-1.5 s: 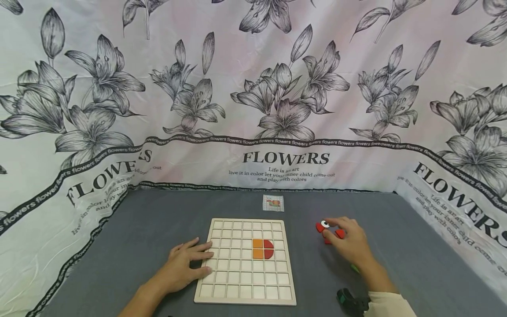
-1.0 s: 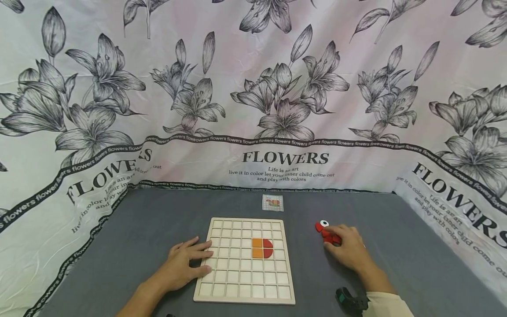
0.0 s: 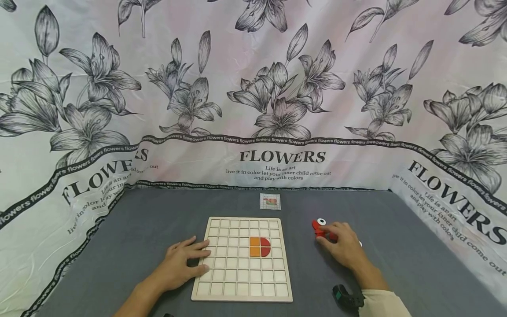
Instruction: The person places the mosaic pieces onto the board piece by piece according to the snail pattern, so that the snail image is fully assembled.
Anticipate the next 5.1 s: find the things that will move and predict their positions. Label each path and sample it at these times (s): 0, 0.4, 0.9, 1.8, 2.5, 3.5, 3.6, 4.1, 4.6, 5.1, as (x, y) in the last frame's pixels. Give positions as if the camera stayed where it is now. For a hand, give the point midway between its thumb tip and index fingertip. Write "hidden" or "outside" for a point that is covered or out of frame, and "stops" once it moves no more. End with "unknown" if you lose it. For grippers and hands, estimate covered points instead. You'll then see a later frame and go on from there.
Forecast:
red quarter-circle tile: (322, 234) (320, 232) (315, 227) (288, 218) (256, 221) (244, 236) (244, 238) (245, 241) stops
right hand: (320, 234) (319, 231) (315, 226) (287, 218) (256, 221) (245, 234) (245, 235) (245, 239) (245, 238) (252, 226)

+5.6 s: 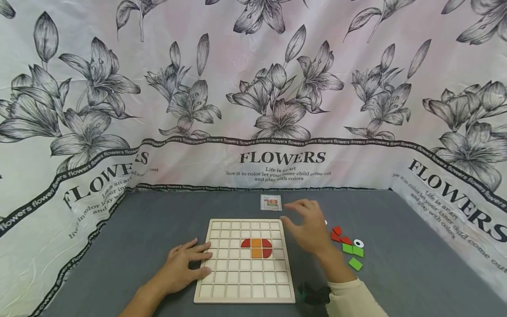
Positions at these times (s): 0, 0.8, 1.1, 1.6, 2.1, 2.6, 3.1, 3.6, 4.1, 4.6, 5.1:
red quarter-circle tile: (321, 232) (321, 232) (321, 232) (321, 232) (319, 230) (307, 225) (297, 223) (277, 222) (256, 228) (246, 238) (245, 248)
right hand: (286, 212) (318, 217) (320, 222) (320, 225) (321, 228) (309, 225) (300, 222) (281, 223) (260, 229) (250, 239) (248, 247)

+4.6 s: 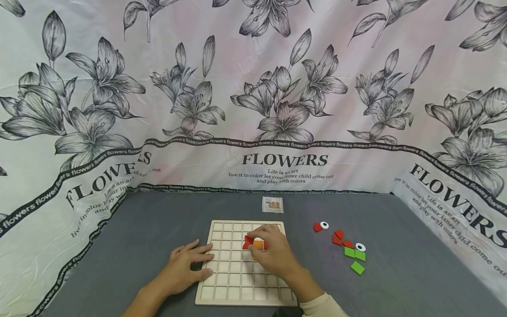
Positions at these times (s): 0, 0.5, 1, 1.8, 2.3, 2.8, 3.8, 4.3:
red quarter-circle tile: (249, 240) (248, 250) (248, 253) stops
right hand: (252, 241) (250, 249) (252, 253) (253, 251) (274, 231) (305, 220) (341, 232) (337, 238)

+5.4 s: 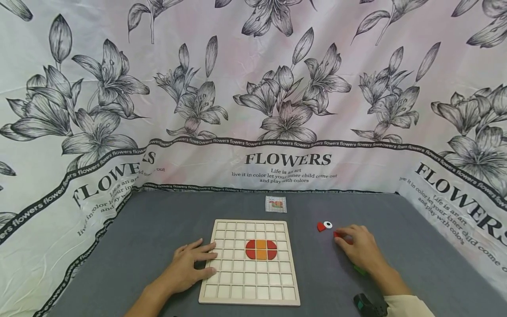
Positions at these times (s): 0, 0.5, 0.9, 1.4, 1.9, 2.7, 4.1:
red quarter-circle tile: (337, 235) (327, 232) (315, 236) (293, 240) (280, 251) (275, 266) (273, 268)
right hand: (338, 234) (328, 234) (315, 238) (294, 242) (281, 253) (278, 264) (310, 241)

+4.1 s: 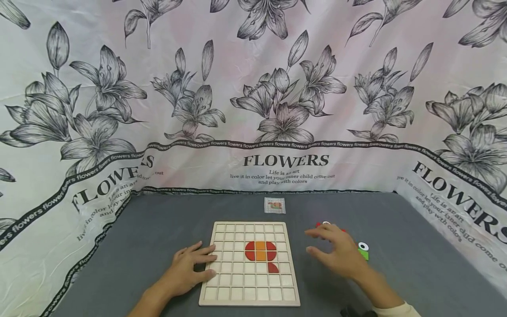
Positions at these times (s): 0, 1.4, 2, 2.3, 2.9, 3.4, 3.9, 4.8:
green square tile: hidden (360, 266) (353, 258) (347, 251) (327, 245) (301, 246) (284, 250) (263, 259)
right hand: (309, 241) (356, 263) (353, 257) (346, 251) (326, 246) (301, 247) (284, 251) (265, 260)

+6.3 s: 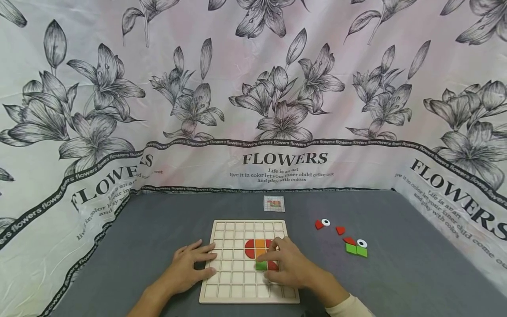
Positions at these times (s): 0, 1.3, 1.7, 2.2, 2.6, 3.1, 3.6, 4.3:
green square tile: (362, 251) (362, 251) (362, 251) (362, 251) (361, 252) (361, 252) (355, 242) (327, 238)
right hand: (265, 267) (326, 235) (347, 235) (357, 244) (356, 249) (359, 250) (355, 242) (326, 238)

